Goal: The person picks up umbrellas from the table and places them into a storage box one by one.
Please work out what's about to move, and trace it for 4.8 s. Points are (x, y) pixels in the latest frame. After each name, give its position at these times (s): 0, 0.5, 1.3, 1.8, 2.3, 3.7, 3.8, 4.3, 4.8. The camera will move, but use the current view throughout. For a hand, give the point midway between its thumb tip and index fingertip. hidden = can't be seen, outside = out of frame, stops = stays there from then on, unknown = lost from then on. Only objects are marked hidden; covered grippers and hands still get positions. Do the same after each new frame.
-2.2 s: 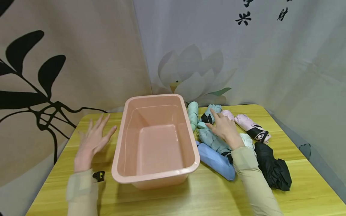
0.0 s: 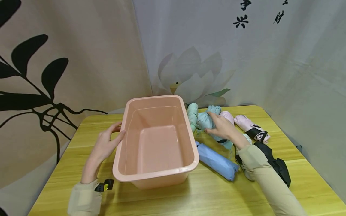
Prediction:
gray-teal folded umbrella: (215, 128) (208, 113) (177, 95) (155, 99) (153, 107) (157, 139) stops
right hand: (203, 120) (197, 104) (166, 90) (147, 96) (145, 105) (187, 119) (189, 123) (195, 142) (199, 153)

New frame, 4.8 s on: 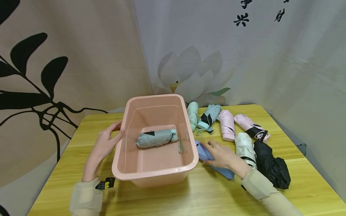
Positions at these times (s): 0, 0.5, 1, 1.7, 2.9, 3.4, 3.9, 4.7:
periwinkle blue sleeved umbrella: (215, 161) (215, 161) (215, 161) (216, 159) (216, 141) (215, 133) (211, 125) (190, 111)
right hand: (199, 152) (199, 153) (200, 152) (202, 150) (204, 132) (203, 124) (200, 115) (178, 104)

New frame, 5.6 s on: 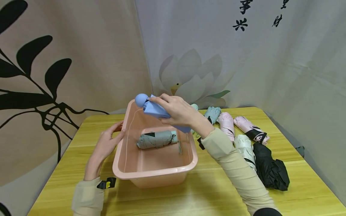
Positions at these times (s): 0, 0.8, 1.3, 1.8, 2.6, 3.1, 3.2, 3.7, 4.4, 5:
periwinkle blue sleeved umbrella: (164, 113) (160, 159) stops
pink folded umbrella: (227, 126) (227, 126) (227, 126) (226, 126) (225, 127) (225, 127) (225, 127) (225, 127) (224, 120) (220, 113)
right hand: (152, 109) (158, 117) (204, 112) (217, 115) (222, 119) (222, 121) (221, 121) (221, 121) (221, 113) (216, 107)

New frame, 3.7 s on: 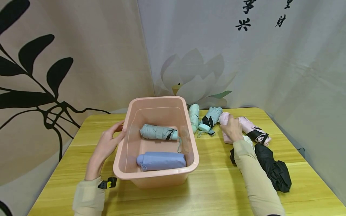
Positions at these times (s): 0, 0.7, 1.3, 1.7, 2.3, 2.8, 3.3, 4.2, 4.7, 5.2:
pink folded umbrella: (227, 128) (226, 121) (222, 114) (218, 108) (200, 100) (175, 100) (158, 110) (160, 145) stops
right hand: (223, 121) (222, 114) (218, 107) (213, 101) (194, 96) (171, 99) (154, 111) (154, 119) (190, 110) (206, 111)

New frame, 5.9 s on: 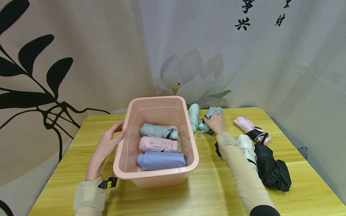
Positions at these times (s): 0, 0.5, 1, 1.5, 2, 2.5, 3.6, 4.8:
light blue and black folded umbrella: (210, 119) (210, 119) (210, 120) (210, 121) (210, 120) (210, 120) (209, 109) (198, 94)
right hand: (207, 114) (205, 116) (205, 118) (205, 118) (207, 119) (207, 119) (207, 110) (197, 96)

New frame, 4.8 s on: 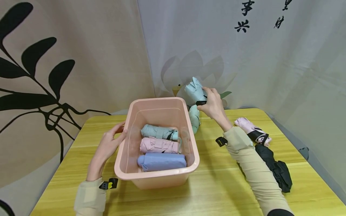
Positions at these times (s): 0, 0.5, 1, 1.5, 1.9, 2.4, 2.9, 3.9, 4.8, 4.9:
light blue and black folded umbrella: (198, 95) (187, 93) (172, 96) (159, 103) (155, 110) (161, 146) stops
right hand: (197, 97) (188, 95) (172, 98) (160, 104) (157, 109) (158, 111) (184, 104) (192, 114) (191, 118) (191, 118)

